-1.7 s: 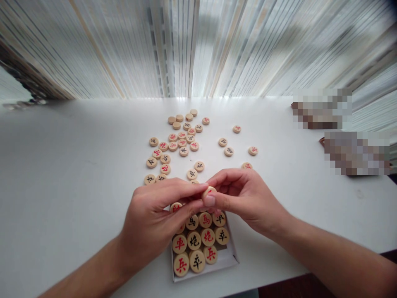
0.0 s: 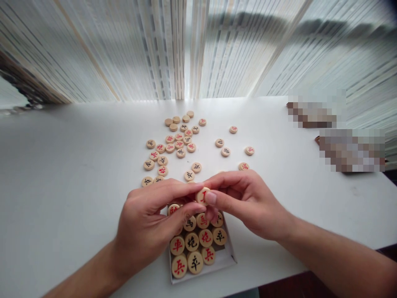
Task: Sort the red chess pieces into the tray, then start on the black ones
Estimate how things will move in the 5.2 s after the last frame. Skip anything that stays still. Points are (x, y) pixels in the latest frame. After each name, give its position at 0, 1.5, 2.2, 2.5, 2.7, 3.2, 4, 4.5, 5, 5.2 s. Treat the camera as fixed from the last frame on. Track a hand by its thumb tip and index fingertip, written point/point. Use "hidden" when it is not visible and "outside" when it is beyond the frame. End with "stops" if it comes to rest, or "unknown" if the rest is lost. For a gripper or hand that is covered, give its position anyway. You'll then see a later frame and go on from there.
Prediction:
wooden chess piece with red 兵 character: (203, 197) (201, 189) (199, 187) (200, 189) (203, 189) (203, 191) (204, 196) stops
left hand: (203, 206)/(212, 186) (199, 198)/(200, 181) (198, 194)/(199, 179) (196, 193)/(199, 187) (196, 194)/(200, 189) (201, 203)/(206, 181) (204, 203)/(208, 189) (194, 201)/(205, 200) (208, 207)/(199, 186) (207, 206)/(197, 186)
right hand: (202, 210)/(192, 194) (200, 210)/(196, 178) (203, 188)/(195, 183) (204, 187)/(202, 188) (202, 189)/(204, 192) (198, 202)/(200, 190) (196, 208)/(193, 198) (197, 218)/(194, 191) (203, 204)/(198, 198) (201, 205)/(196, 199)

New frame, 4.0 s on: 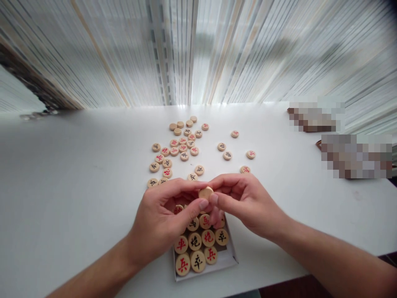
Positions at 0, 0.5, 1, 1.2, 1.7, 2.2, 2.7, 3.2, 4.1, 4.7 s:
wooden chess piece with red 兵 character: (206, 195) (206, 195) (205, 194) (204, 195) (210, 221) (221, 260) (216, 256) (212, 255) stops
left hand: (207, 201)/(210, 188) (197, 199)/(207, 197) (210, 204)/(202, 185) (209, 203)/(200, 184) (185, 180)/(189, 177) (188, 182)/(192, 180) (189, 182)/(191, 179) (188, 181)/(191, 179) (172, 169)/(175, 166) (168, 169)/(170, 165)
right hand: (199, 204)/(196, 196) (200, 214)/(197, 189) (206, 202)/(200, 195) (203, 203)/(199, 197) (209, 230)/(204, 222) (223, 270)/(214, 258) (223, 270)/(216, 262) (223, 264)/(215, 263) (212, 147)/(211, 149) (223, 150)/(220, 156)

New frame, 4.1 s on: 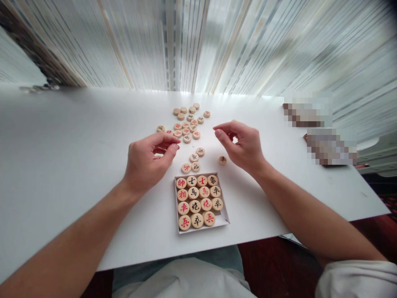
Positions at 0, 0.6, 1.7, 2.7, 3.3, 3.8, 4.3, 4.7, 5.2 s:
wooden chess piece with red 兵 character: (186, 168) (186, 168) (186, 168) (186, 168) (186, 168) (184, 161) (201, 158) (204, 161) (206, 163)
wooden chess piece with black character: (200, 151) (200, 151) (205, 149) (208, 146) stops
left hand: (177, 145)/(180, 143) (173, 146)/(174, 143) (179, 150)/(182, 149) (178, 150)/(180, 149) (185, 162)/(184, 154) (184, 161)/(182, 162) (199, 160)/(203, 154) (200, 165)/(206, 156) (205, 172)/(212, 156)
right hand: (214, 127)/(212, 131) (222, 133)/(220, 138) (207, 152)/(198, 149) (209, 148)/(203, 145) (211, 145)/(205, 144) (211, 144)/(206, 145) (198, 166)/(201, 167) (198, 164)/(203, 169) (202, 161)/(207, 171)

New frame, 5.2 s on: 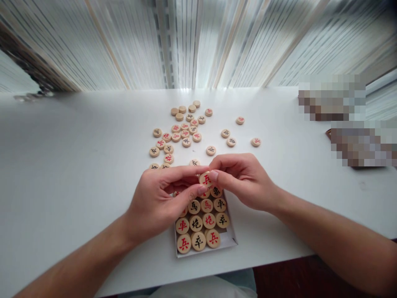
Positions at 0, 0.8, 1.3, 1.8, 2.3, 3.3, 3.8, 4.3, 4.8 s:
wooden chess piece with red 兵 character: (206, 180) (202, 178) (204, 178) (208, 182) (203, 174) (208, 179) (204, 175) (203, 170) (206, 171)
left hand: (206, 189)/(214, 170) (207, 186)/(210, 166) (209, 192)/(209, 169) (205, 190)/(219, 178) (204, 181)/(206, 166) (209, 189)/(211, 172) (210, 187)/(206, 169) (204, 177)/(204, 168) (203, 182)/(204, 166)
right hand: (202, 177)/(208, 187) (203, 178)/(208, 188) (201, 205)/(206, 190) (198, 199)/(210, 195) (199, 187)/(188, 177) (202, 197)/(202, 183) (203, 206)/(202, 175) (202, 195)/(201, 172) (201, 182)/(200, 168)

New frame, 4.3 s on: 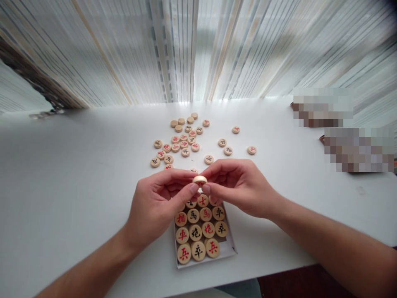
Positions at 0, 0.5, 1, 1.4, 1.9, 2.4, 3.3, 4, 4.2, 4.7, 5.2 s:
wooden chess piece with red 兵 character: (200, 180) (203, 181) (199, 177) (199, 177) (197, 178) (199, 179) (202, 184) (207, 192) (208, 192) (207, 190) (199, 187)
left hand: (202, 186)/(202, 177) (201, 191)/(201, 176) (204, 188)/(200, 173) (206, 188)/(201, 172) (200, 183)/(199, 171) (202, 189)/(196, 173) (205, 194)/(203, 175) (206, 200)/(212, 188) (205, 200)/(210, 189) (206, 198)/(210, 186) (201, 185)/(203, 180)
right hand: (199, 203)/(198, 182) (198, 192)/(198, 178) (202, 201)/(193, 169) (202, 187)/(192, 169) (202, 196)/(200, 174) (201, 188)/(198, 173) (198, 186)/(205, 200) (197, 210)/(207, 202) (197, 212)/(208, 203) (198, 194)/(207, 201) (197, 207)/(201, 186)

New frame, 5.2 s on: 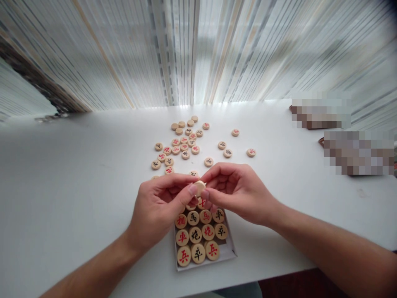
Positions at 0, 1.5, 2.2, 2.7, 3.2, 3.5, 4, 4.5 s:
wooden chess piece with red 兵 character: (199, 188) (200, 190) (198, 189) (235, 243) (230, 255) (225, 252) stops
left hand: (201, 186)/(203, 181) (201, 183)/(207, 180) (200, 186)/(196, 183) (185, 174)/(187, 176) (184, 174)/(186, 176) (184, 174)/(187, 176) (186, 174)/(187, 177) (172, 164)/(175, 167)
right hand: (197, 208)/(201, 187) (205, 196)/(190, 185) (195, 194)/(193, 184) (241, 245)/(232, 241) (233, 260)/(224, 255) (234, 258)/(224, 251) (241, 263)/(229, 255) (227, 165)/(226, 163)

